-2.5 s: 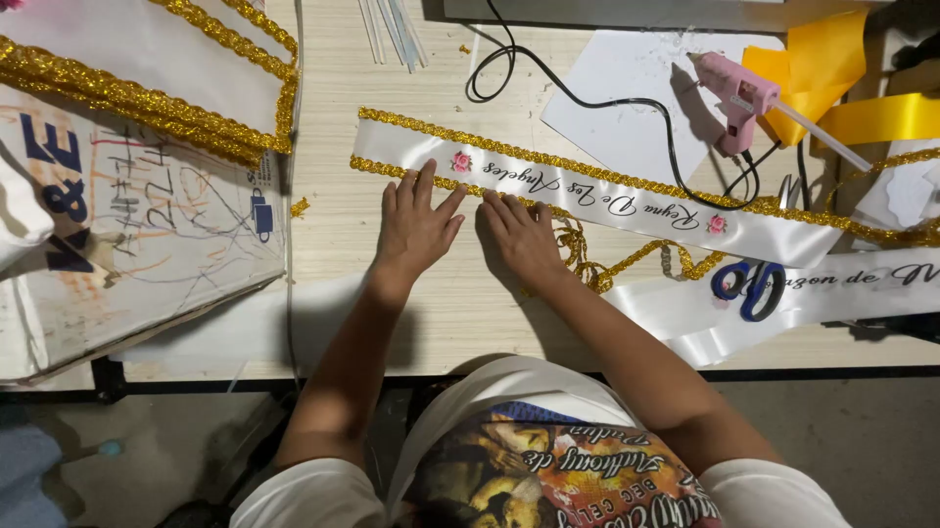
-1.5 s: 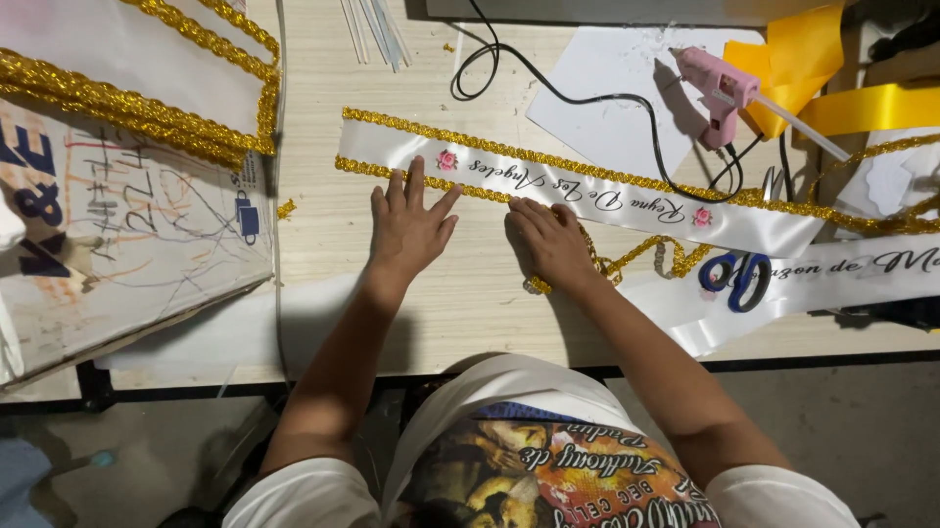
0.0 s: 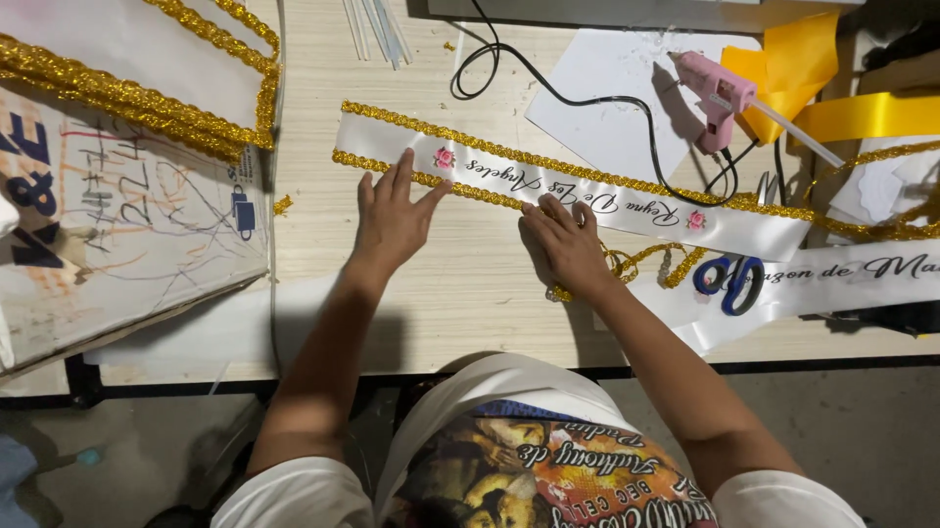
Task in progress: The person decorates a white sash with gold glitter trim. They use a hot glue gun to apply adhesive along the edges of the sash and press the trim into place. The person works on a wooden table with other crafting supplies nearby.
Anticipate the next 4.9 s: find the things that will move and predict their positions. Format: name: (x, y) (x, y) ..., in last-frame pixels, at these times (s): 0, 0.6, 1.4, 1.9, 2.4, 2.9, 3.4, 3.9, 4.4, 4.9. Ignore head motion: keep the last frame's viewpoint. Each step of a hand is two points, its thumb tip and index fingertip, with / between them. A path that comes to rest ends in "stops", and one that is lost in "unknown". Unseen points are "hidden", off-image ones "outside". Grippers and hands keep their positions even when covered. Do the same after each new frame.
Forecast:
white Reyna De Los Angeles sash: (567, 185) (550, 187) (549, 185) (546, 183) (511, 173) (515, 182) stops
gold glitter trim: (605, 260) (613, 264) (574, 264) (581, 247) (548, 263) (451, 295) (480, 266) (449, 267) (439, 260) (444, 279)
left hand: (429, 204)/(447, 183) (337, 147)/(335, 144) (468, 235)/(466, 230) (475, 205)/(474, 199) (432, 170)/(432, 171) (438, 183)/(426, 170) (445, 212)/(432, 194) (436, 201)/(418, 188) (442, 202)/(434, 189) (443, 190)/(436, 180)
right hand: (545, 243)/(526, 212) (546, 239)/(533, 208) (556, 237)/(557, 217) (517, 247)/(516, 232) (586, 289)/(592, 272) (490, 275)/(481, 263) (583, 285)/(582, 277) (453, 333)/(463, 326) (447, 248)/(460, 211) (454, 243)/(460, 229)

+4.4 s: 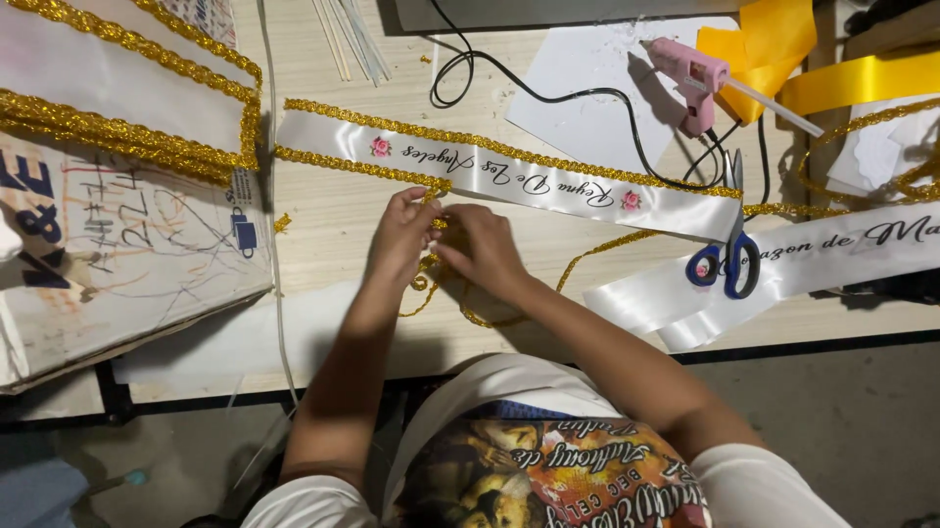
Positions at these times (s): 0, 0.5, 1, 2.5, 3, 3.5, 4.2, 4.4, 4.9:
gold glitter trim: (435, 261) (443, 279) (515, 285) (520, 296) (528, 285) (543, 287) (574, 265) (574, 263) (549, 282)
left hand: (434, 204)/(427, 193) (432, 192)/(426, 183) (429, 187)/(423, 180) (454, 186)/(446, 180) (443, 187)/(432, 183) (431, 181)/(420, 180) (435, 189)/(426, 188) (436, 191)/(426, 189) (449, 190)/(432, 177)
right hand: (439, 248)/(447, 210) (448, 243)/(454, 229) (558, 248)/(544, 243) (507, 244)/(499, 224) (619, 252)/(603, 243) (653, 264)/(648, 264) (660, 279)/(649, 287) (623, 296)/(634, 308) (575, 291)/(568, 272)

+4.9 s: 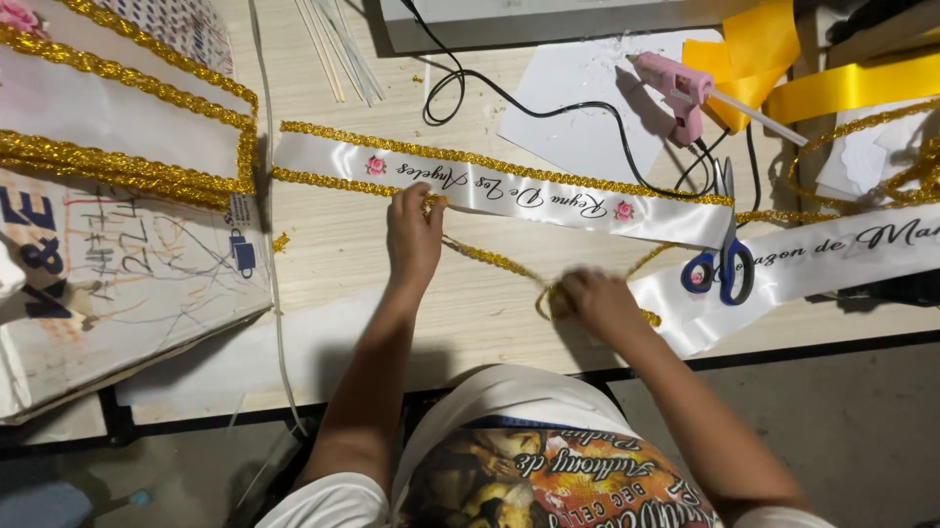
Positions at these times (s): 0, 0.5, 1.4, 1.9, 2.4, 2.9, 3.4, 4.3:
gold glitter trim: (546, 290) (574, 304) stops
pink hot glue gun: (680, 88) (682, 88) (628, 133) (615, 158) (622, 167) (555, 170) (534, 183) (483, 179)
left hand: (442, 203)/(425, 191) (450, 208)/(445, 201) (454, 204)/(450, 197) (367, 186)/(366, 194) (450, 207)/(440, 193) stops
right hand: (571, 299)/(564, 280) (670, 132)/(708, 105) (621, 164)/(618, 149) (617, 190)/(604, 178) (626, 196)/(621, 185) (567, 192)/(566, 179) (547, 198)/(543, 193) (495, 194)/(505, 191)

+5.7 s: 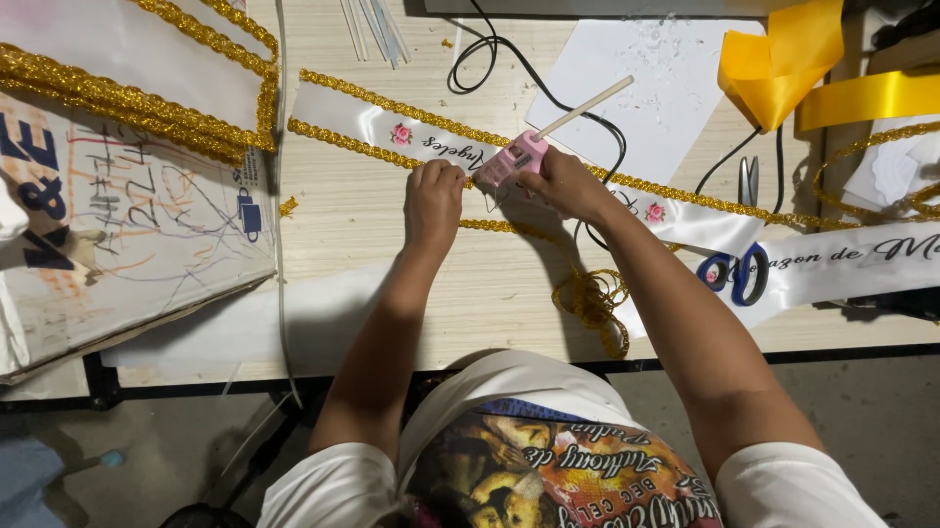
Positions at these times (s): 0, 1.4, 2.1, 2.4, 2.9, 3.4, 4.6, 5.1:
gold glitter trim: (587, 295) (587, 299) (584, 301) (585, 301) (581, 301) (584, 297) (569, 276) (585, 275)
pink hot glue gun: (515, 160) (572, 175) (597, 183) (604, 185) (609, 201) (751, 82) (739, 95) (739, 95)
right hand: (517, 177)/(530, 176) (573, 190)/(581, 196) (594, 198)/(608, 208) (601, 200)/(613, 206) (609, 220)/(621, 208) (725, 111)/(733, 105) (459, 244)/(468, 239) (503, 225)/(508, 228)

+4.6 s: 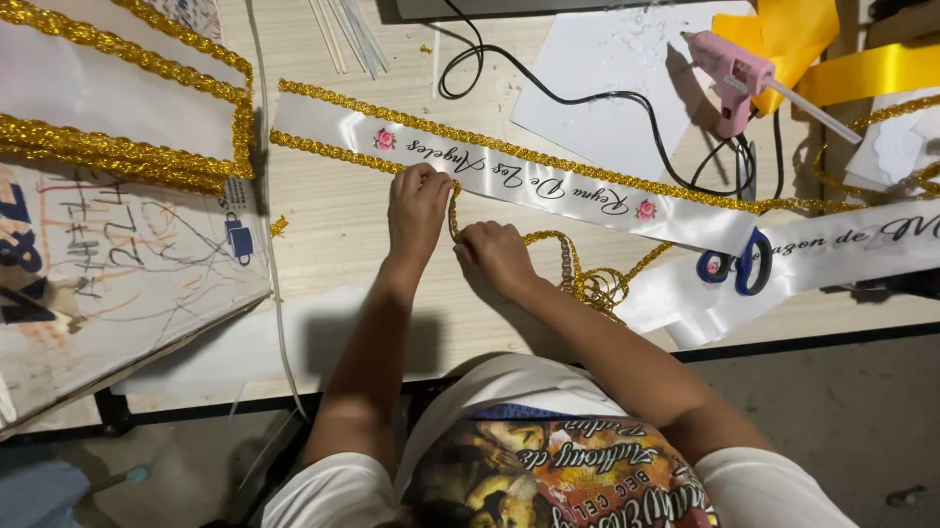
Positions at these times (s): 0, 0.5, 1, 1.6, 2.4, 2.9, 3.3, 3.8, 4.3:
gold glitter trim: (573, 271) (589, 269) (574, 297) (574, 296) (573, 298) (573, 298) (573, 299) (569, 300) (598, 276)
left hand: (450, 186)/(445, 180) (453, 189)/(445, 181) (457, 190)/(445, 181) (476, 211)/(475, 193) (491, 226)/(487, 200) (489, 226)/(487, 200) (492, 226)/(489, 200) (487, 222)/(486, 197) (445, 212)/(442, 191)
right hand: (459, 248)/(467, 243) (502, 226)/(508, 229) (549, 217)/(554, 216) (551, 212)/(557, 212) (551, 217)/(561, 214) (555, 216)/(565, 214) (553, 217)/(564, 216) (558, 228)/(547, 211) (543, 226)/(537, 210)

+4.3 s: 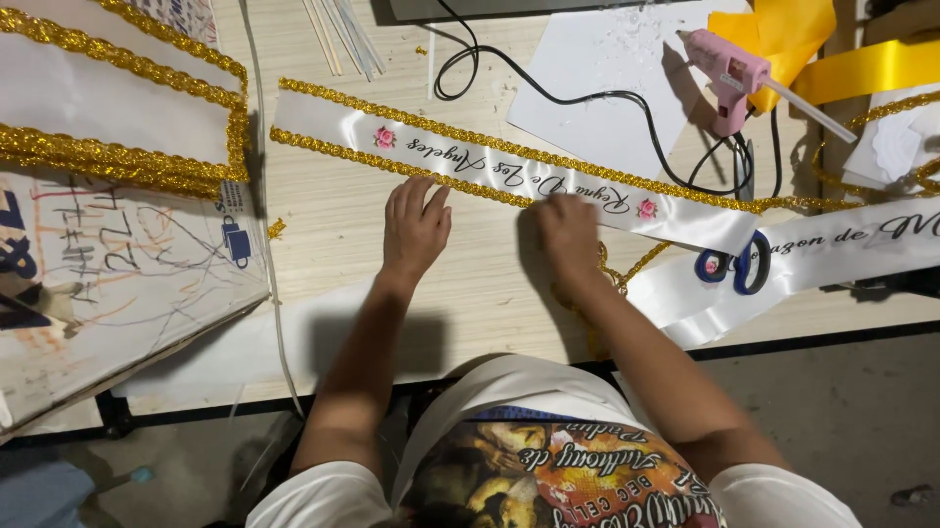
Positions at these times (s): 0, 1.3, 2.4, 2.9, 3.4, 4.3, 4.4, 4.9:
gold glitter trim: (602, 271) (621, 275) (622, 255) (622, 258) (624, 268) stops
left hand: (448, 209)/(445, 188) (447, 205)/(445, 181) (440, 192)/(420, 165) (437, 189)/(419, 163) stops
right hand: (547, 222)/(540, 205) (543, 230)/(542, 211) (501, 227)/(496, 194) (524, 226)/(522, 201) (535, 228)/(534, 204) (566, 219)/(558, 209) (553, 211)/(553, 197) (478, 227)/(483, 190)

